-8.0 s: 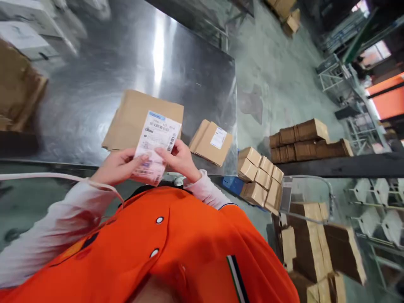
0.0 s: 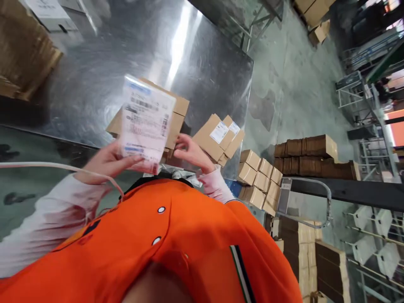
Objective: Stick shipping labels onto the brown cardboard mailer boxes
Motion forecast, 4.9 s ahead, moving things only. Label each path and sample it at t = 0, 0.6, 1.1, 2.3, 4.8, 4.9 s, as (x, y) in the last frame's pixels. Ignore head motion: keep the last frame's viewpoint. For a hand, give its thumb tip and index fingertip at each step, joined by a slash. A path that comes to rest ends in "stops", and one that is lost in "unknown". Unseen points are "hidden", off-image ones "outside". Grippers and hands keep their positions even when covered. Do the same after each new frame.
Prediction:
strip of shipping labels: (145, 125) (147, 161) (130, 165) (115, 170) (109, 131) (95, 124)
flat brown cardboard mailer: (169, 114) (148, 117) hidden (142, 116) (156, 134) (155, 130)
left hand: (146, 162)/(144, 152) (149, 160)/(146, 159) (131, 165)/(128, 162) (114, 172)/(111, 165) (115, 116)/(113, 118) (96, 111)/(91, 112)
right hand: (173, 144)/(175, 136) (167, 115)/(174, 95) unknown

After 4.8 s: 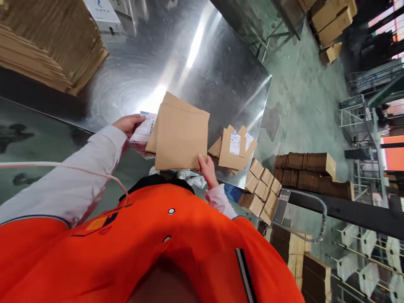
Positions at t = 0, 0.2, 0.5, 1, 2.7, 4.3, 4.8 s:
strip of shipping labels: (144, 130) (134, 124) (161, 167) (182, 155) (176, 137) (159, 150) (174, 143)
flat brown cardboard mailer: (182, 137) (183, 134) (186, 126) (186, 126) (186, 126) (186, 126) (195, 132)
left hand: (151, 117)/(149, 119) (137, 112)/(134, 113) (160, 161)/(155, 160) (191, 157)/(184, 154) (175, 150)/(166, 146) (154, 174)/(148, 173) unknown

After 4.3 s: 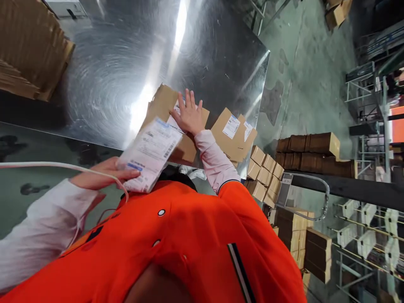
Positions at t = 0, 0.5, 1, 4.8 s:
strip of shipping labels: (149, 154) (164, 145) (180, 135) (159, 151)
flat brown cardboard mailer: (178, 125) (185, 128) (227, 135) (227, 135)
right hand: (167, 112)/(172, 99) (193, 140)/(203, 134) (187, 146)/(193, 135) (160, 127)/(165, 128)

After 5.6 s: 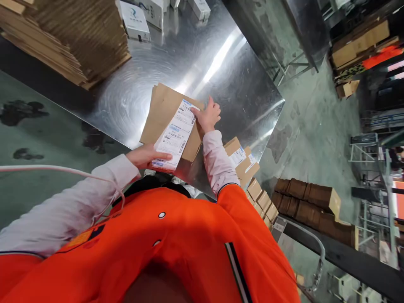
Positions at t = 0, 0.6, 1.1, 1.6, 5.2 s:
strip of shipping labels: (172, 143) (139, 142) (158, 126) (182, 145) (152, 147)
flat brown cardboard mailer: (169, 120) (169, 120) (194, 125) (238, 145) (238, 145)
left hand: (175, 162)/(174, 155) (138, 132)/(136, 133) (166, 139)/(165, 135) (172, 176)/(172, 157) (163, 111)/(160, 104)
right hand: (193, 106)/(201, 100) (157, 155)/(154, 143) (202, 154)/(207, 146) (170, 170)/(172, 162) unknown

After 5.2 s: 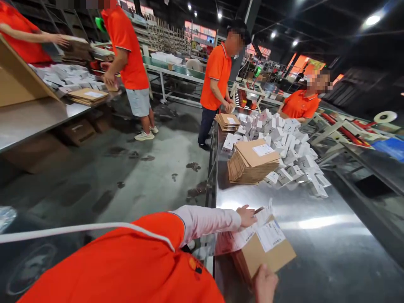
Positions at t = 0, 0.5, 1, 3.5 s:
strip of shipping labels: (239, 236) (262, 244) (248, 256) (260, 273)
left hand: (269, 224)/(266, 218) (273, 243)/(272, 243) (257, 256)/(249, 251) (267, 284)/(258, 267)

